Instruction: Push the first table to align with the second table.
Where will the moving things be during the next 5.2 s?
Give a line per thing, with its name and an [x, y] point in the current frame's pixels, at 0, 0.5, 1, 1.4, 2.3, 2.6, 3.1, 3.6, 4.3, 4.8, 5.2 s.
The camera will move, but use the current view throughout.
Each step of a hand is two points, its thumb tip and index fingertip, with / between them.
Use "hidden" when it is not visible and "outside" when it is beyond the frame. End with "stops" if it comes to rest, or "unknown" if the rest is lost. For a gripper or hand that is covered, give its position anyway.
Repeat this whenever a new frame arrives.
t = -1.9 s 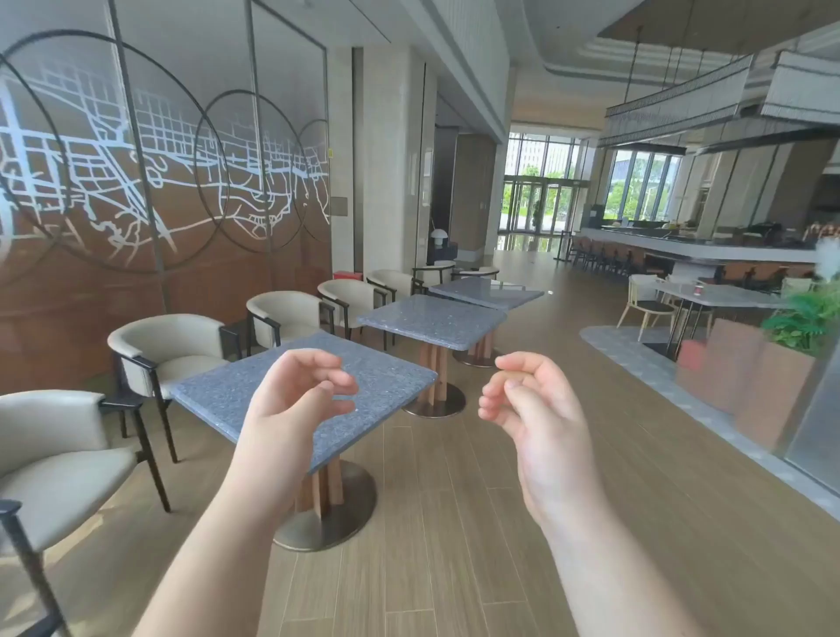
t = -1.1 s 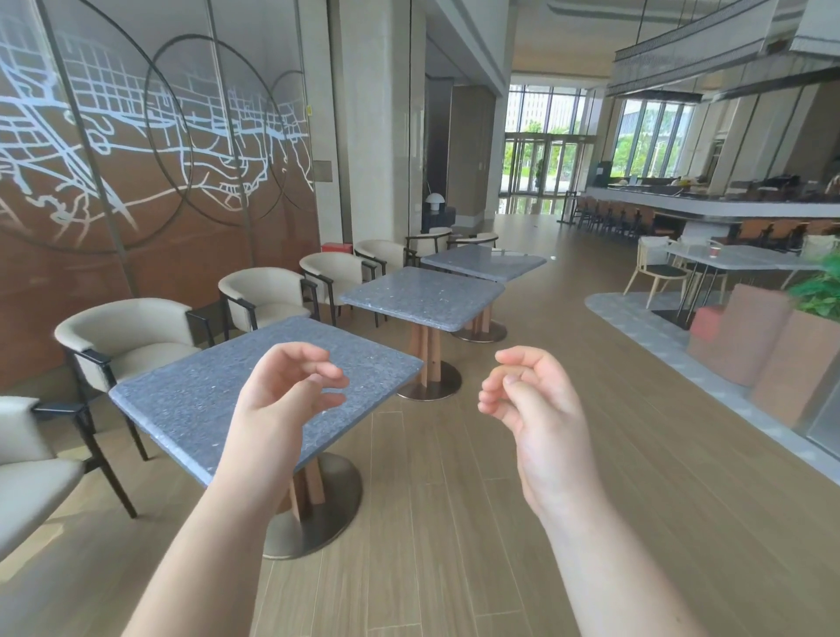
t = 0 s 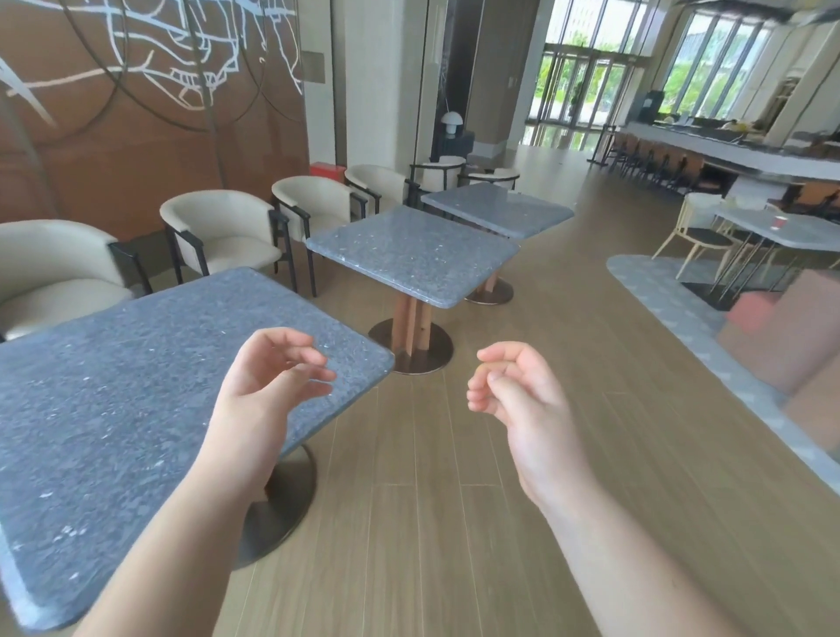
left hand: [306, 367]/[312, 347] [351, 345]/[364, 321] [412, 313]/[418, 292] [397, 329]/[394, 316] [363, 350]/[358, 345] [377, 352]/[373, 358] [370, 361]/[370, 371] [363, 362]/[364, 369] [362, 364]/[366, 364] [371, 345]/[373, 350] [376, 333]/[377, 340]
right hand: [493, 378]/[476, 362] [473, 333]/[461, 326] [487, 291]/[479, 285] [449, 314]/[442, 305] [384, 325]/[378, 325] [385, 332]/[379, 334] [382, 345]/[384, 356] [371, 355]/[371, 366] [374, 353]/[372, 364] [378, 333]/[378, 343] [381, 323]/[381, 333]

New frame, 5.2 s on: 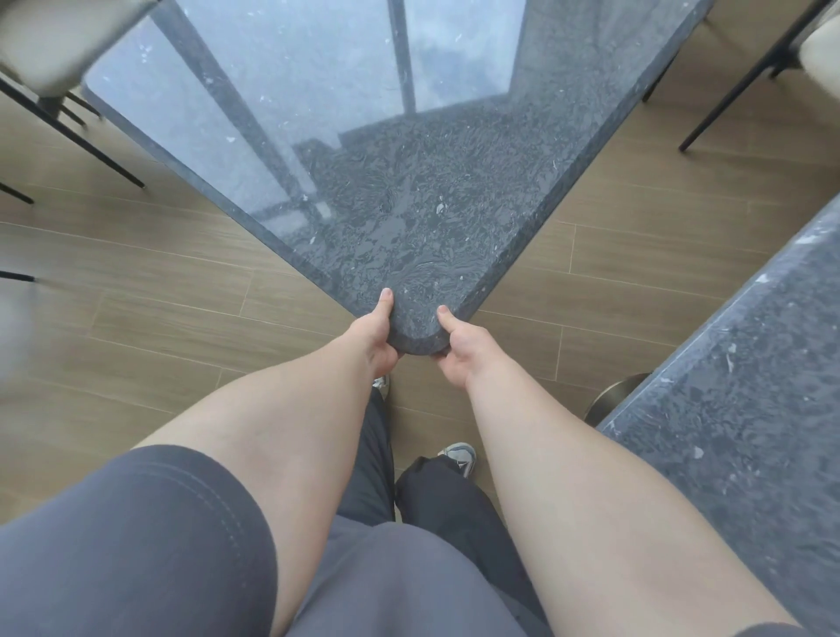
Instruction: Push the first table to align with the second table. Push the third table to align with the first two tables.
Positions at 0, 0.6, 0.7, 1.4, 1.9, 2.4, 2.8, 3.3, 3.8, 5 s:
left hand: [393, 290]/[408, 304] [440, 304]/[451, 318] [438, 306]/[453, 319] [362, 312]/[380, 305] [51, 202]/[63, 176] outside outside outside outside outside
right hand: [435, 309]/[424, 312] [485, 323]/[472, 322] [485, 322]/[473, 322] [486, 368]/[485, 338] [252, 255]/[218, 206] outside outside outside outside outside

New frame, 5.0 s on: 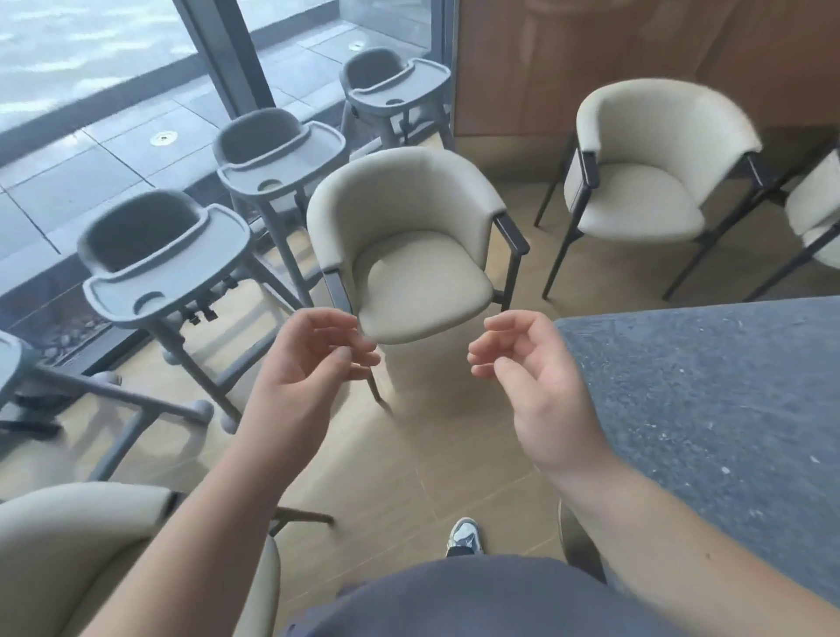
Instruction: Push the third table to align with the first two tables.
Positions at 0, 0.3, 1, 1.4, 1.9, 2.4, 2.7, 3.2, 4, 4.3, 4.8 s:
left hand: [343, 353]/[355, 331] [412, 246]/[424, 231] [480, 95]/[492, 88] [637, 114]/[652, 112] [783, 160]/[809, 160] outside outside outside outside outside outside
right hand: [499, 361]/[488, 328] [532, 272]/[522, 245] [542, 132]/[547, 112] [688, 169]/[701, 152] [792, 226]/[822, 209] outside outside outside outside outside outside

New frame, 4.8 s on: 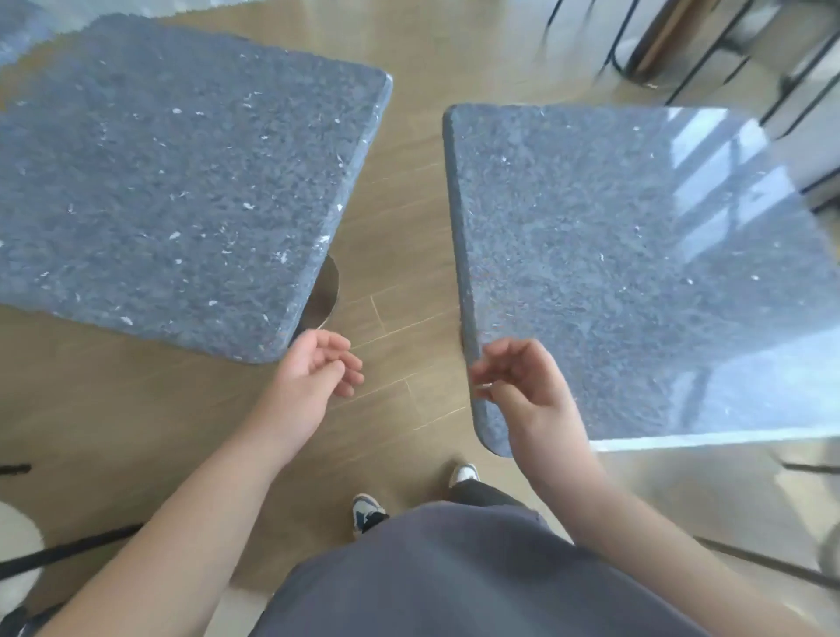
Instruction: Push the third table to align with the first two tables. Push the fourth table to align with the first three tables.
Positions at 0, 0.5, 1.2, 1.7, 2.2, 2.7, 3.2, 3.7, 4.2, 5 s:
left hand: [329, 370]/[347, 352] [450, 403]/[456, 396] [503, 401]/[507, 414] [503, 399]/[505, 414] [480, 389]/[485, 407] [421, 350]/[427, 366] [390, 320]/[397, 331] [376, 330]/[379, 329] [403, 299]/[415, 297] [610, 295]/[638, 298]
right hand: [498, 392]/[483, 359] [543, 457]/[542, 439] [533, 426]/[527, 434] [535, 424]/[521, 431] [509, 412]/[497, 419] [446, 375]/[437, 381] [410, 346]/[402, 350] [403, 346]/[393, 356] [502, 353]/[491, 348] [730, 399]/[734, 374]

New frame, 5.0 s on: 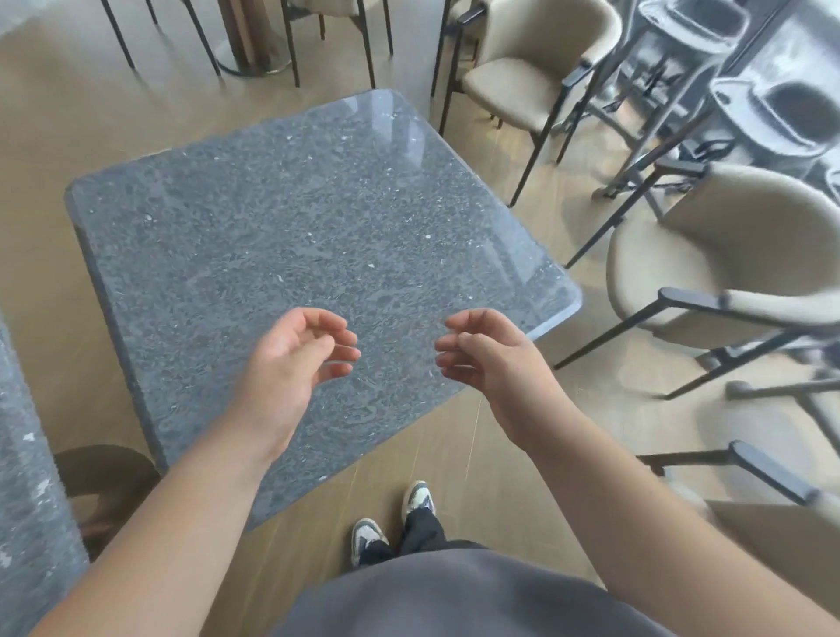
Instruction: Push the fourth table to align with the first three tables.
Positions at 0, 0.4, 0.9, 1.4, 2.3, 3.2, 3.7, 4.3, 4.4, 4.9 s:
left hand: [324, 341]/[342, 330] [493, 302]/[518, 291] [717, 249]/[740, 239] [697, 172]/[701, 166] [548, 93]/[553, 77] outside outside outside outside outside
right hand: [461, 345]/[446, 330] [626, 319]/[618, 300] outside [811, 203]/[793, 187] [604, 64]/[595, 51] outside outside outside outside outside

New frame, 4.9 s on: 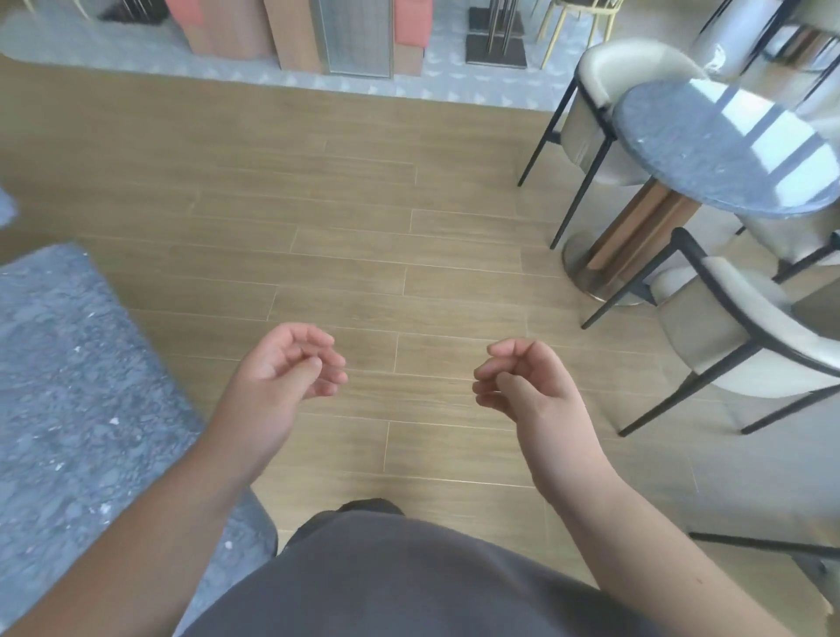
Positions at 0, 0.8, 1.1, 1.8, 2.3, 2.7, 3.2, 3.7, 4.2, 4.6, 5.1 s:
square grey stone-top table: [72, 453] [72, 453] [72, 453] [72, 453] [72, 453] [72, 453] [72, 453] [72, 453] [72, 453] [72, 453] [37, 562]
left hand: [308, 363]/[331, 348] [218, 194]/[227, 173] [153, 159]/[158, 126] [92, 109]/[93, 88] [33, 136]/[24, 118] outside outside outside [61, 228]/[67, 241] [58, 277]/[70, 286] [59, 283]/[56, 284]
right hand: [506, 385]/[488, 357] [346, 164]/[325, 143] [275, 130]/[249, 110] [158, 53]/[133, 41] [86, 88]/[62, 80] outside outside outside outside [40, 260]/[60, 270] [38, 262]/[59, 272]

